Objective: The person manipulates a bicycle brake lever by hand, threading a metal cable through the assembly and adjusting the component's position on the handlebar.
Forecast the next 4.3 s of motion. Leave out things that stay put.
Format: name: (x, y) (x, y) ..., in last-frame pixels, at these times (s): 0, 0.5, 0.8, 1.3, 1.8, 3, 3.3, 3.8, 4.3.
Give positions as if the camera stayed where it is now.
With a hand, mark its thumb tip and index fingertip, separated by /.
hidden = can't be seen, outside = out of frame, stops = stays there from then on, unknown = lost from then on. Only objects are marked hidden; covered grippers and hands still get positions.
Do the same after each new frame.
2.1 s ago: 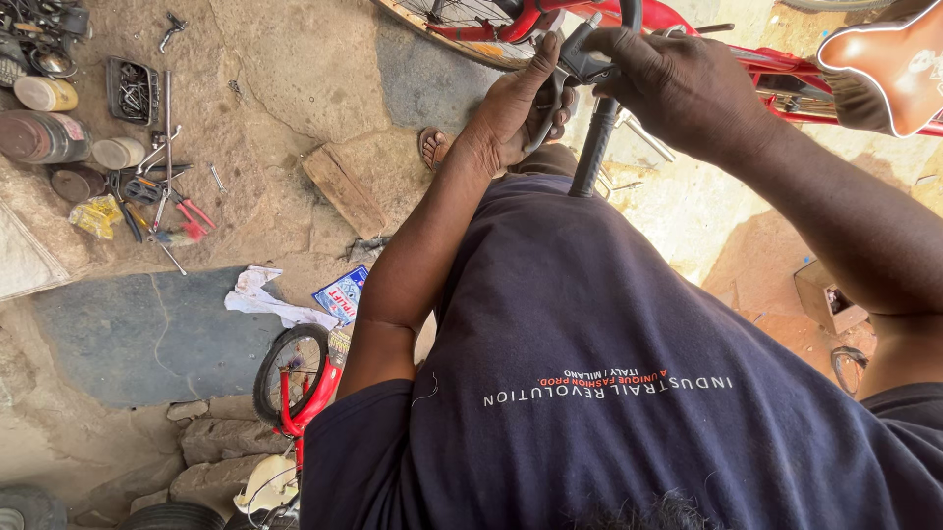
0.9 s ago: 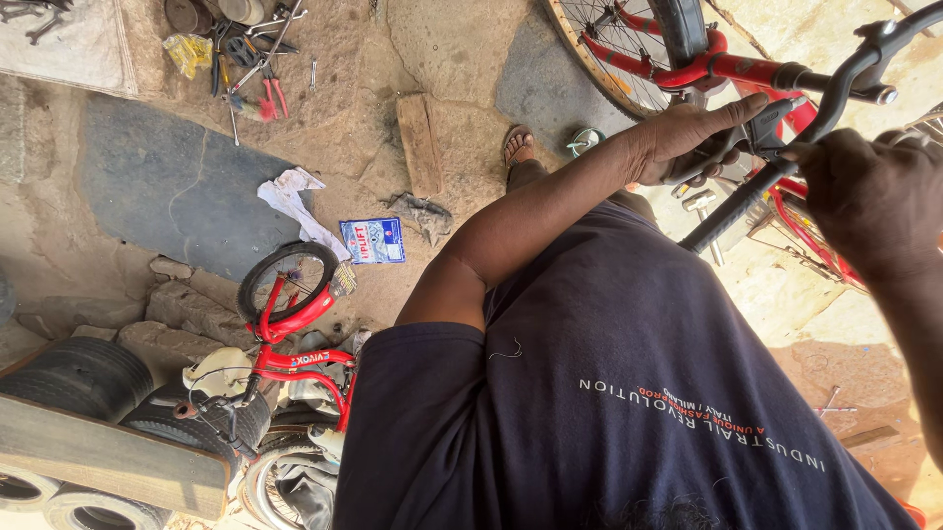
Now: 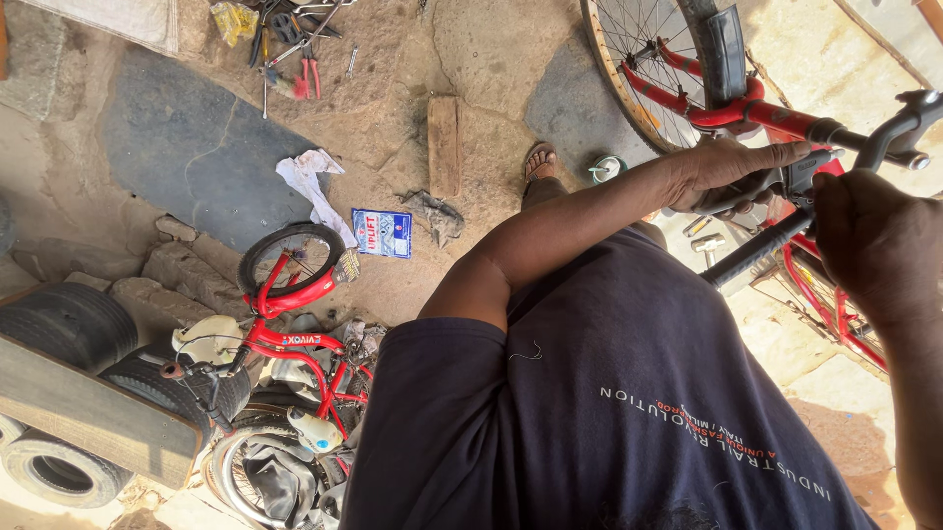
silver brake lever: (744, 193) (750, 191) (738, 185) (740, 164) (750, 181) (749, 189) (757, 184) (751, 191) (750, 204)
small metal spanner: hidden hidden hidden hidden hidden (834, 186) (831, 157) (835, 193) (827, 222)
left hand: (811, 151)/(790, 112) (815, 151)/(797, 129) (786, 141)/(779, 150) (778, 106)/(753, 154) (766, 108)/(771, 137) (757, 127)/(747, 160) (768, 121)/(759, 157) (763, 116)/(758, 152) (793, 97)/(767, 177)
right hand: (832, 194)/(838, 213) (836, 201)/(852, 218) (798, 220)/(799, 185) (796, 167)/(807, 140) (814, 172)/(815, 137) (798, 152)/(880, 133) (805, 161)/(864, 145) (794, 163)/(805, 154) (791, 187)/(838, 184)

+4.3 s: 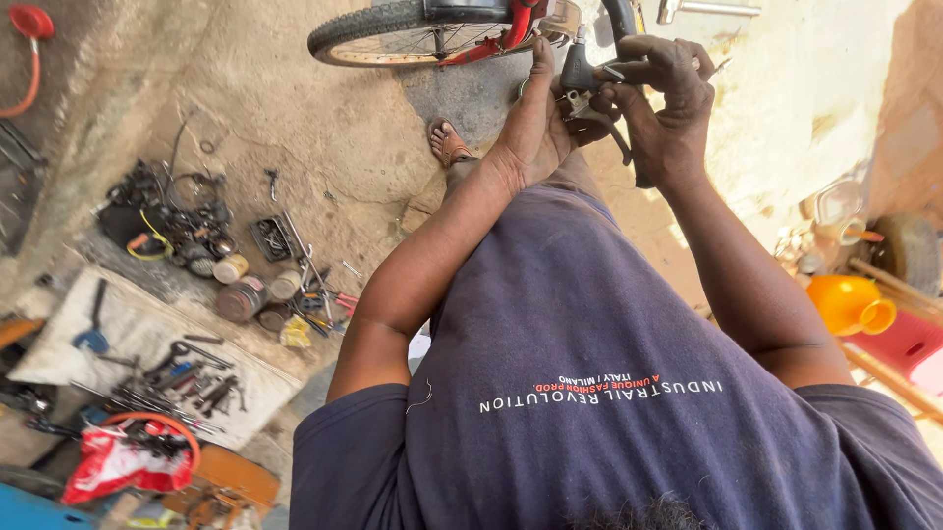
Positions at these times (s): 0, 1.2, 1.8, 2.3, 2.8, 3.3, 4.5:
silver brake lever: (606, 124) (610, 101) (635, 123) (648, 137) (643, 134) (649, 135) (660, 155)
small metal spanner: (663, 74) (681, 82) (710, 125) (726, 146) (725, 160) (720, 156) (677, 196)
left hand: (530, 47)/(605, 78) (563, 26)/(606, 50) (629, 102)/(645, 104) (637, 116)/(647, 120) (633, 116)/(643, 120) (637, 115)/(649, 118) (657, 90)/(648, 124)
right hand: (608, 88)/(626, 52) (615, 74)/(634, 73) (665, 107)/(683, 96) (680, 129)/(698, 126) (679, 129)/(690, 121) (682, 132)/(717, 114) (665, 164)/(682, 158)

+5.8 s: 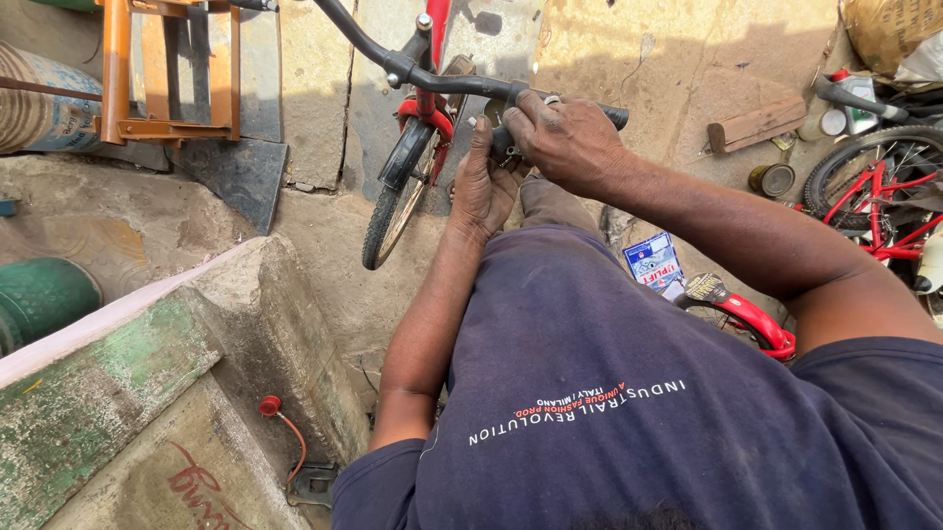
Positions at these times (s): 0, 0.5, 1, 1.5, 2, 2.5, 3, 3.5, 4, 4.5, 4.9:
silver brake lever: (514, 156) (515, 153) (521, 149) (525, 144) (522, 148) (521, 150) (522, 152) (540, 171) (539, 202) (554, 198) (558, 197)
small metal spanner: (550, 102) (545, 97) (554, 87) (593, 87) (584, 122) (583, 123) (582, 134) (596, 145) (587, 126) (593, 109) (600, 148)
left hand: (479, 126)/(508, 125) (477, 125)/(514, 123) (481, 126)/(513, 128) (487, 123)/(516, 123) (497, 125)/(507, 126) (494, 124)/(510, 128) (514, 139)/(517, 131) (524, 153)/(527, 141) (531, 179)/(531, 164) (548, 177)/(551, 161) (555, 179)/(560, 161)
right hand: (527, 129)/(523, 113) (525, 132)/(519, 118) (531, 123)/(528, 107) (542, 128)/(538, 111) (550, 141)/(537, 127) (551, 146)/(542, 136) (551, 156)/(542, 146) (546, 176)/(544, 159) (542, 170)/(540, 158) (570, 166)/(554, 157) (575, 170)/(559, 161)

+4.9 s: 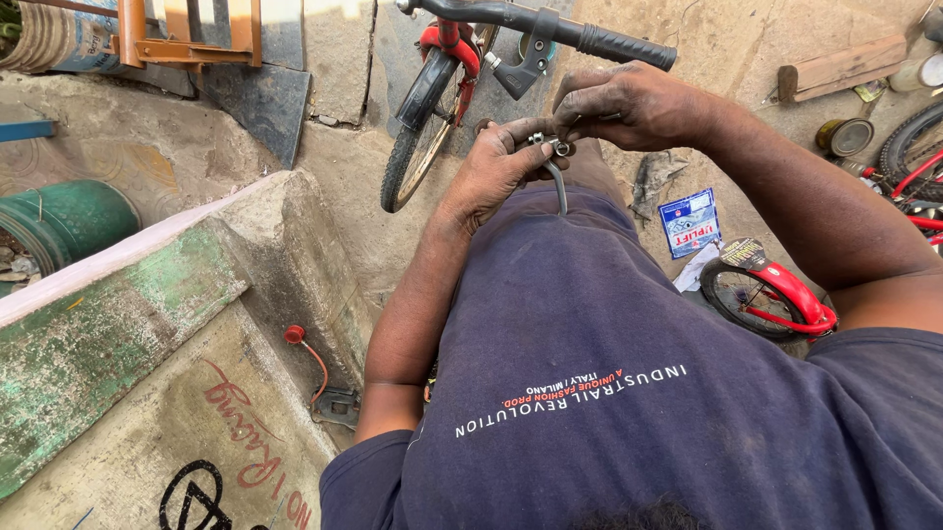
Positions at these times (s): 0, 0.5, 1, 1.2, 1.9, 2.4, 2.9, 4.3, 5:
silver brake lever: (554, 168) (551, 158) (552, 154) (551, 154) (550, 153) (548, 153) (548, 153) (501, 141) (546, 118)
small metal spanner: (604, 115) (601, 115) (597, 107) (599, 103) (590, 102) (591, 102) (593, 102) hidden hidden
left hand: (551, 148)/(561, 125) (540, 133)/(545, 119) (539, 128)/(544, 114) (536, 127)/(543, 113) (534, 124)/(541, 107) (530, 123)/(538, 108) (529, 125)/(536, 110) (493, 109)/(501, 102) (515, 100)/(523, 88)
right hand: (573, 139)/(557, 128) (570, 128)/(578, 133) (561, 114)/(566, 123) (563, 111)/(570, 118) (554, 108)/(559, 117) (554, 110)/(558, 117) (556, 111)/(561, 117) (497, 112)/(502, 112) (601, 58)/(600, 62)

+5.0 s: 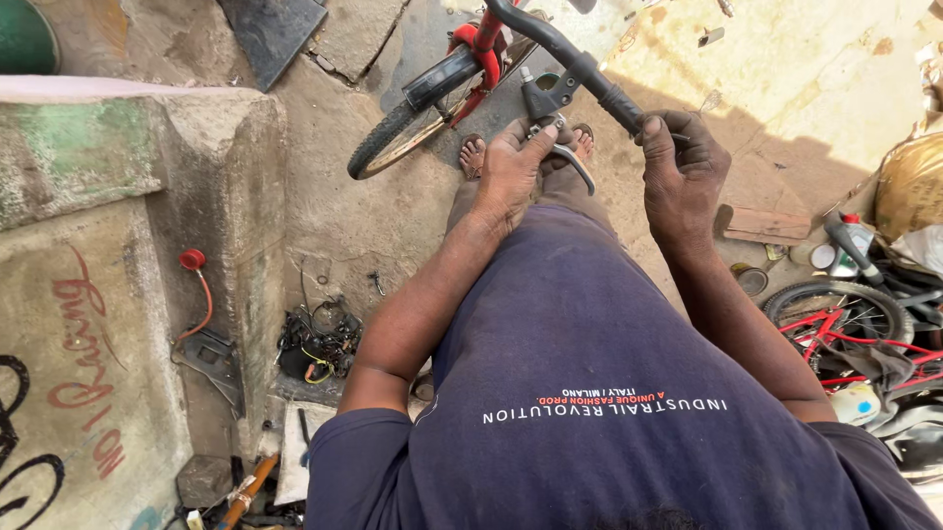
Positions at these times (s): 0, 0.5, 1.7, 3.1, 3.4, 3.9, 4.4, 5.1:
silver brake lever: (567, 155) (571, 130) (591, 128) (582, 130) (579, 135) (598, 122) (591, 114) (575, 144)
left hand: (551, 127)/(557, 121) (543, 114)/(544, 106) (557, 125)/(560, 113) (548, 130)/(548, 121) (549, 126)/(551, 119) (555, 128)/(558, 119) (555, 135)/(555, 127) (547, 134)/(543, 128)
right hand: (650, 121)/(642, 125) (672, 91)/(663, 95) (645, 94)/(639, 100) (617, 130)/(627, 118) (614, 138)/(627, 128) (634, 99)/(624, 136) (606, 109)/(614, 92) (607, 158)/(612, 137)

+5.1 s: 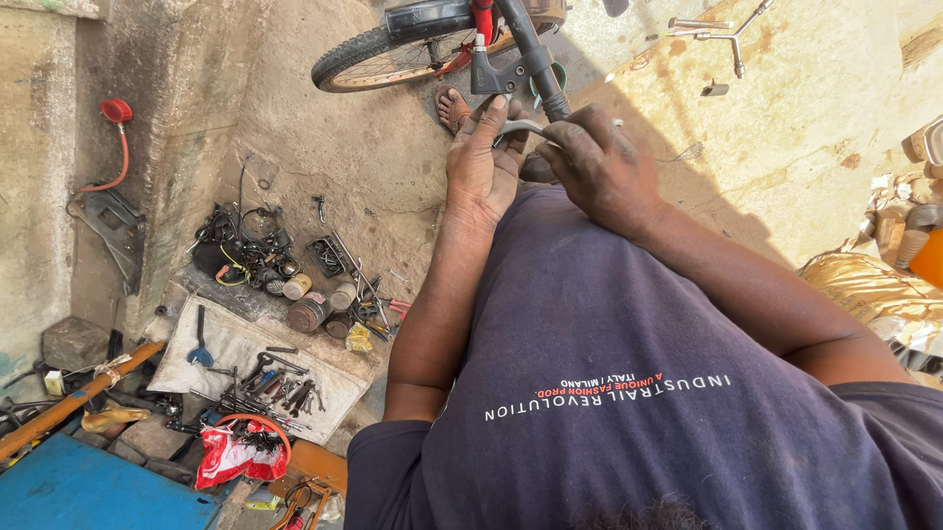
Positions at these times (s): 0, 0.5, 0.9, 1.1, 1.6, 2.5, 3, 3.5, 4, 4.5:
silver brake lever: (520, 125) (521, 123) (522, 126) (523, 125) (522, 126) (524, 145) (492, 228) (519, 281) stops
small metal spanner: (614, 125) hidden hidden hidden hidden hidden hidden (610, 201) (606, 228) (603, 244)
left hand: (499, 105)/(499, 98) (496, 100)/(498, 92) (502, 103)/(503, 95) (505, 102)/(503, 96) (501, 106)/(502, 99) (502, 118)/(508, 111) (462, 194)/(474, 193) (489, 251)/(503, 239) (494, 253)/(513, 235) (490, 263)/(514, 249)
right hand: (542, 150)/(554, 131) (556, 118)/(566, 125) (559, 121)/(564, 137) (561, 123)/(567, 139) (565, 128)/(557, 153) (557, 140)/(539, 146) (571, 144)/(574, 136) (528, 272)/(515, 233) (537, 276)/(525, 240) (537, 290)/(525, 262)

